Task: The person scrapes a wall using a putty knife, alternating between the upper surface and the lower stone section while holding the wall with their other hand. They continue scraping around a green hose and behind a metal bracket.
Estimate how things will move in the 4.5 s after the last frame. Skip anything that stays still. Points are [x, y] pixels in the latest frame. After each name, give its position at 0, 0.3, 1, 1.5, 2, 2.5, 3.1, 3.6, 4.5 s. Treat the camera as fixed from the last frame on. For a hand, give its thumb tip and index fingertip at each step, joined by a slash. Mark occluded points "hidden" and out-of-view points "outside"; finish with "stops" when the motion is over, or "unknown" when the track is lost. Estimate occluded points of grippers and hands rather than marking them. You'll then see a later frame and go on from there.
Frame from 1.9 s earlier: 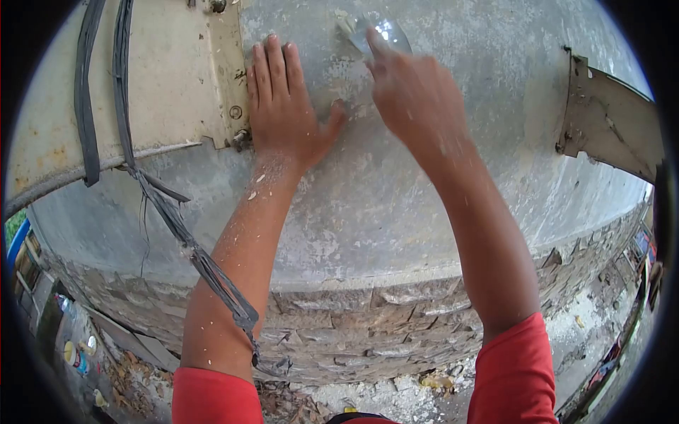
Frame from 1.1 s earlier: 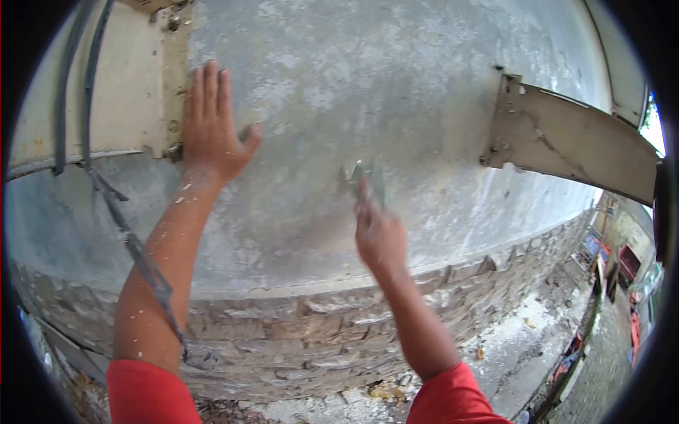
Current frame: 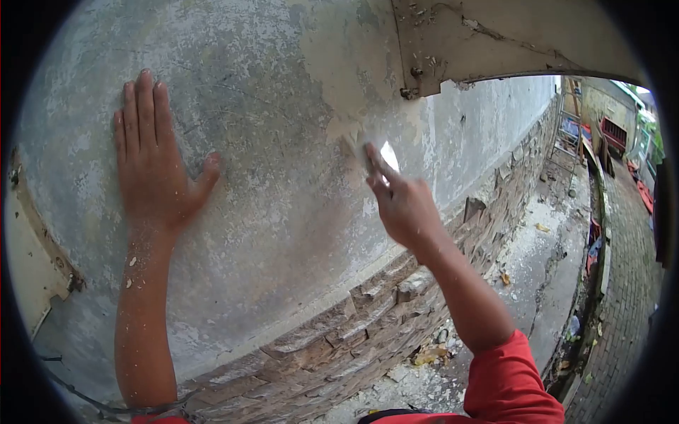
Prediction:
putty knife with dark red handle: [388, 176] [370, 60] [368, 88] [397, 107] [419, 129] [399, 73] [405, 95] [394, 31] [404, 55]
left hand: [202, 146]/[162, 76] [234, 151]/[188, 90] [312, 90]/[267, 33] [305, 71]/[267, 12] [302, 72]/[266, 14] unknown
right hand: [368, 174]/[364, 141] [343, 32]/[346, 20] [368, 88]/[359, 66] [387, 101]/[383, 79] [401, 119]/[401, 93] [390, 63]/[390, 46] [389, 80]/[391, 63] [375, 9]/outside [398, 55]/[403, 29]

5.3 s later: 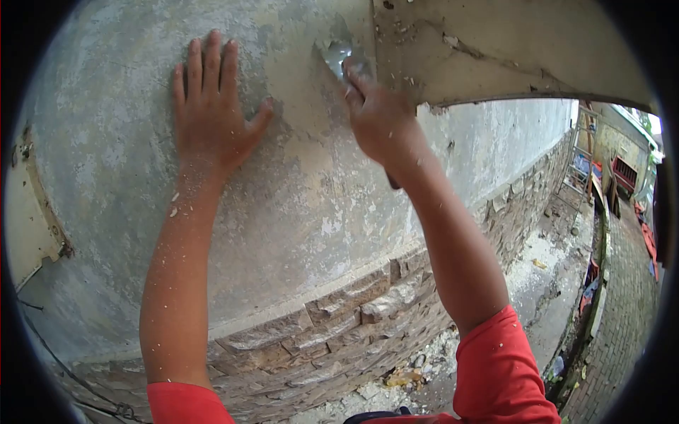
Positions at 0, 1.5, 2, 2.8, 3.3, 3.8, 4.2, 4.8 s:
putty knife with dark red handle: [355, 85] [409, 166] [350, 186] [315, 26] [345, 19] [374, 58] [371, 25] [290, 84]
left hand: [264, 93]/[238, 37] [277, 96]/[260, 40] [265, 96]/[244, 44] [237, 95]/[222, 47] [226, 80]/[198, 27] [223, 81]/[202, 27] unknown
right hand: [350, 88]/[351, 69] [400, 173]/[403, 139] [332, 200]/[341, 157] [294, 8]/outside [324, 6]/outside [356, 47]/[370, 38] [349, 18]/[362, 11] [273, 82]/[285, 51]

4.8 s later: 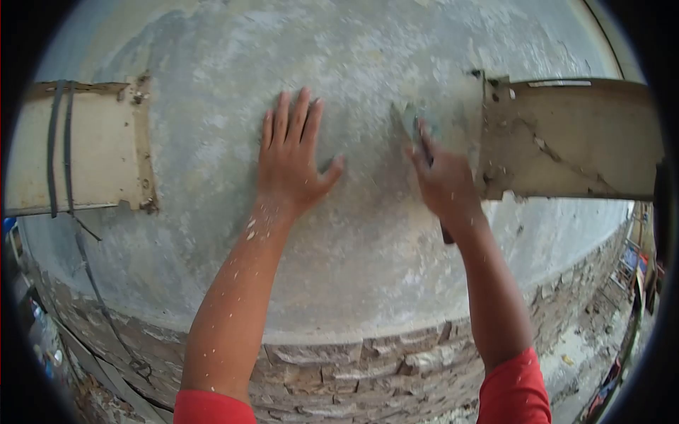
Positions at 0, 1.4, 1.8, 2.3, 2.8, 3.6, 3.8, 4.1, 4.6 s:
putty knife with dark red handle: [422, 154] [444, 40] [438, 30] [422, 32] [388, 16] [363, 11] [351, 10] [347, 10] [312, 7]
left hand: [333, 157]/[315, 103] [275, 147]/[258, 92] [290, 109]/[275, 55] [295, 109]/[279, 56] unknown
right hand: [413, 149]/[422, 124] [416, 20]/[428, 21] [417, 8]/[428, 6] [388, 12]/[395, 4] outside outside outside outside outside

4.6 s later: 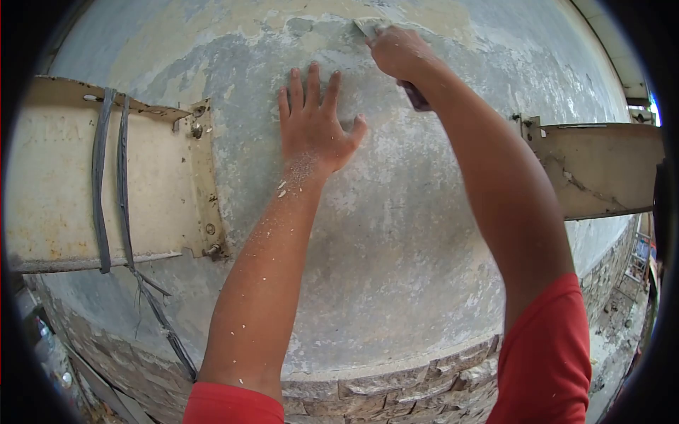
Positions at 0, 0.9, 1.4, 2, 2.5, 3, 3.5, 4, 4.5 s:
putty knife with dark red handle: [389, 55] [333, 71] [276, 63] [276, 66] [276, 65] [281, 75] [274, 60] [251, 74] [224, 72]
left hand: [354, 117]/[338, 72] [325, 125]/[276, 85] [299, 132]/[249, 94] [295, 135]/[247, 97] [295, 144]/[249, 102] unknown
right hand: [367, 43]/[376, 39] [298, 59]/[309, 51] [259, 55]/[270, 56] [267, 61]/[270, 63] [275, 55]/[288, 68] [244, 69]/[271, 63] [239, 54]/[264, 47] [217, 84]/[224, 67] [198, 92]/[211, 78]

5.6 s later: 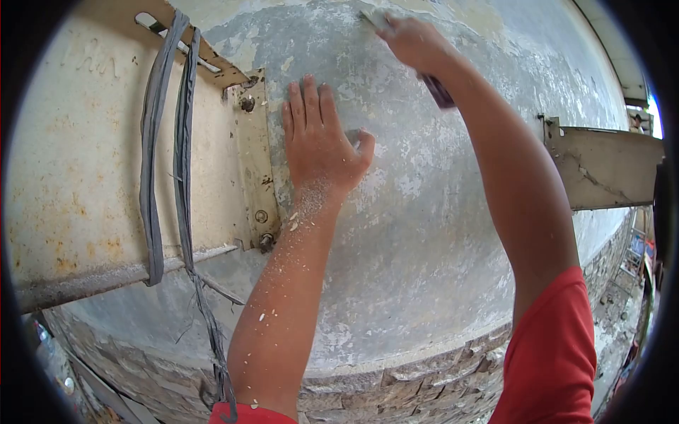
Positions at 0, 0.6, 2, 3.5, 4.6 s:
putty knife with dark red handle: [405, 53] [483, 226] [515, 87] [474, 283] [420, 317]
left hand: [352, 128]/[319, 82] [371, 142]/[338, 93] [404, 175]/[380, 129] [471, 312]/[454, 284] [422, 318]/[421, 318]
right hand: [374, 28]/[384, 17] [473, 216]/[481, 185] [511, 74]/[507, 73] [472, 278]/[482, 249] [463, 298]/[481, 263]

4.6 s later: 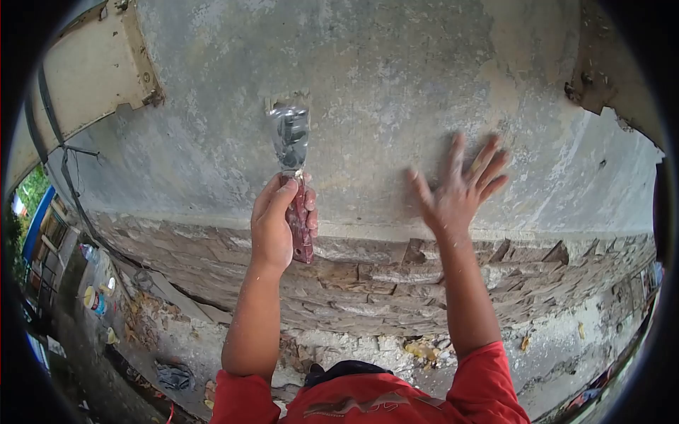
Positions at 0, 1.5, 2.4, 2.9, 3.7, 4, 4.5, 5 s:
putty knife with dark red handle: [295, 176] [284, 209] [275, 200] [275, 196] [260, 190] [207, 126] [184, 143] [186, 61]
left hand: [291, 177]/[304, 179] [289, 234]/[284, 197] [282, 229]/[283, 192] [282, 222]/[287, 190] [263, 201]/[269, 192] [208, 127]/[220, 136] [177, 132]/[202, 145] [185, 60]/[205, 80]
right hand: [405, 172]/[449, 129] [343, 352]/[351, 335] [356, 343]/[359, 327] [358, 344]/[360, 328] [363, 349]/[363, 334] [363, 341]/[362, 324] [338, 312]/[345, 244] [238, 23]/outside

